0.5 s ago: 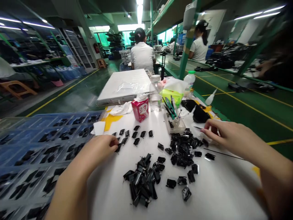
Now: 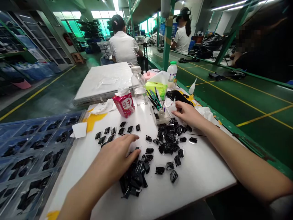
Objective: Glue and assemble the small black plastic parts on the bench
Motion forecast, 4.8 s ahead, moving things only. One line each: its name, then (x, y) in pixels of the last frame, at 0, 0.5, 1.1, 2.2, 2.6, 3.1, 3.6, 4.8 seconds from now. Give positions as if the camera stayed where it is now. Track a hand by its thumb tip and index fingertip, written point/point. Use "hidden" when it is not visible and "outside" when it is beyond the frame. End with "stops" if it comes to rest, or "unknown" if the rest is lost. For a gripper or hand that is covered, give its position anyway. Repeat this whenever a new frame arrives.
white glue bottle: (173, 108) (184, 106) (172, 143) (179, 130) (175, 137) (166, 123) (195, 110) (159, 153)
crumpled white cloth: (205, 114) (205, 114) (205, 114) (205, 114) (205, 114) (205, 114) hidden (144, 144)
left hand: (139, 147)/(139, 140) (165, 164)/(170, 152) (153, 157)/(155, 156) (160, 158)/(167, 156) (157, 159)/(163, 156) (151, 149)/(162, 149) (159, 152)/(169, 151) (161, 159)/(164, 171)
right hand: (171, 111)/(173, 109) (179, 108)/(181, 105) (170, 149)/(171, 147) (172, 140)/(180, 143) (174, 145)/(173, 147) (157, 125)/(158, 125) (179, 109)/(184, 118) (152, 148)/(156, 151)

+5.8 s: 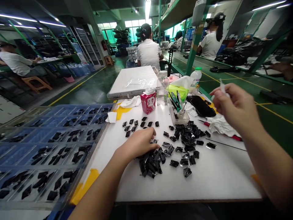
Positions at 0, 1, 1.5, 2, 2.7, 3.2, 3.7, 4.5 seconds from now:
white glue bottle: (225, 94) (192, 116) (184, 127) (193, 119) (206, 122) (206, 122) (207, 121) (211, 120)
small black plastic part: hidden (166, 123) (173, 131) (175, 132) (178, 137) stops
left hand: (159, 145)/(157, 139) (163, 123)/(166, 121) (177, 136)/(175, 125) (177, 136)/(177, 128) (182, 141)/(182, 136) stops
right hand: (216, 93)/(214, 98) (188, 115)/(188, 114) (173, 134)/(178, 131) (188, 121)/(191, 116) (199, 120)/(194, 130) (199, 120)/(194, 130) (202, 119)/(195, 128) (204, 118)/(198, 128)

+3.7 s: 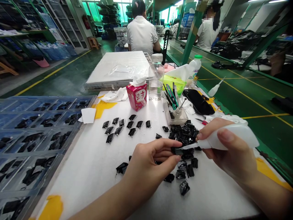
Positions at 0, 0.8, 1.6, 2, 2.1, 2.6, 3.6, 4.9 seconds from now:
white glue bottle: (229, 137) (234, 135) (236, 127) (207, 101) (196, 105) (187, 105) stops
small black plastic part: (177, 151) (177, 150) (170, 142) (134, 114) (148, 121) (162, 131) (163, 137) (158, 131)
thin metal pin tool: hidden hidden hidden hidden hidden hidden (192, 123) (171, 134)
left hand: (183, 158)/(182, 149) (182, 157)/(182, 148) (175, 148)/(175, 140) (145, 119)/(139, 109) (156, 128)/(150, 114) (166, 137)/(162, 130) (167, 142)/(167, 137) (161, 136)/(161, 130)
right hand: (217, 130)/(202, 141) (219, 129)/(206, 141) (230, 117)/(212, 126) (198, 103)/(196, 94) (189, 105)/(187, 102) (186, 101)/(189, 99) (201, 108)/(208, 118) (171, 127)/(177, 133)

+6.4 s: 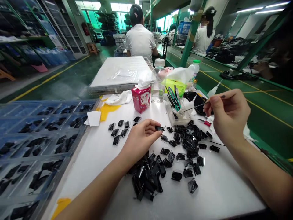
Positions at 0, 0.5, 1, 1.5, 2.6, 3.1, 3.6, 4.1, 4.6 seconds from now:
small black plastic part: (159, 128) (158, 127) (155, 124) (154, 123) (157, 122) (170, 132) (175, 139) (181, 141) (181, 143)
thin metal pin tool: (201, 105) (186, 104) (182, 107) stops
left hand: (163, 132)/(161, 128) (158, 131)/(160, 126) (155, 128)/(157, 123) (154, 127)/(156, 123) (160, 125)/(158, 120) (168, 138)/(171, 130) (171, 143)/(176, 137) (175, 147)/(183, 140) (176, 147)/(188, 143)
right hand: (211, 97)/(217, 105) (190, 107)/(191, 98) (166, 155)/(162, 150) (161, 148)/(159, 142) (165, 147)/(157, 146) (194, 142)/(186, 142) (193, 140)/(183, 143) (192, 142)/(185, 142) (192, 142)/(184, 143)

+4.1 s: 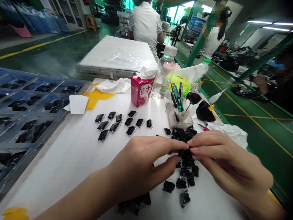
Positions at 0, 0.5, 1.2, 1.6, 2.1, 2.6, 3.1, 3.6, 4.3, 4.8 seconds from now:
small black plastic part: (185, 152) (185, 155) (189, 156) (187, 153) (188, 160) (180, 151) (185, 166) (184, 164) (182, 146) (171, 138)
long thin black rod: (248, 170) (248, 170) (248, 170) (248, 170) (248, 170) (248, 170) (248, 170) (248, 170) (248, 170) (241, 169)
left hand: (178, 159)/(190, 152) (179, 159)/(196, 157) (183, 163)/(198, 167) (182, 158)/(183, 161) (184, 163)/(191, 166) (182, 145)/(183, 156) (188, 159)/(184, 173) (190, 161)/(186, 171) (183, 152)/(181, 152) (177, 136)/(170, 140)
right hand: (197, 154)/(192, 156) (196, 154)/(190, 157) (203, 156)/(194, 158) (187, 156)/(183, 153) (189, 159)/(181, 159) (184, 160)/(185, 151) (191, 171)/(182, 169) (192, 169)/(181, 168) (196, 147)/(190, 143) (208, 147)/(211, 154)

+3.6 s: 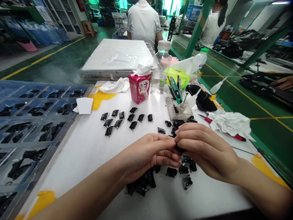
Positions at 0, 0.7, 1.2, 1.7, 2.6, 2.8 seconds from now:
small black plastic part: (180, 147) (178, 133) (168, 126) (171, 132) (180, 147) (178, 149)
long thin black rod: (241, 150) (241, 150) (235, 150) (228, 150) hidden hidden
left hand: (185, 144)/(182, 154) (179, 137)/(177, 138) (173, 124)/(167, 129) (180, 142)/(172, 136) (182, 157)/(181, 167) (177, 158)/(174, 168)
right hand: (188, 152)/(176, 151) (191, 132)/(186, 129) (209, 135)/(212, 142) (212, 129)/(215, 132) (188, 150)/(185, 152) (188, 153)/(182, 151)

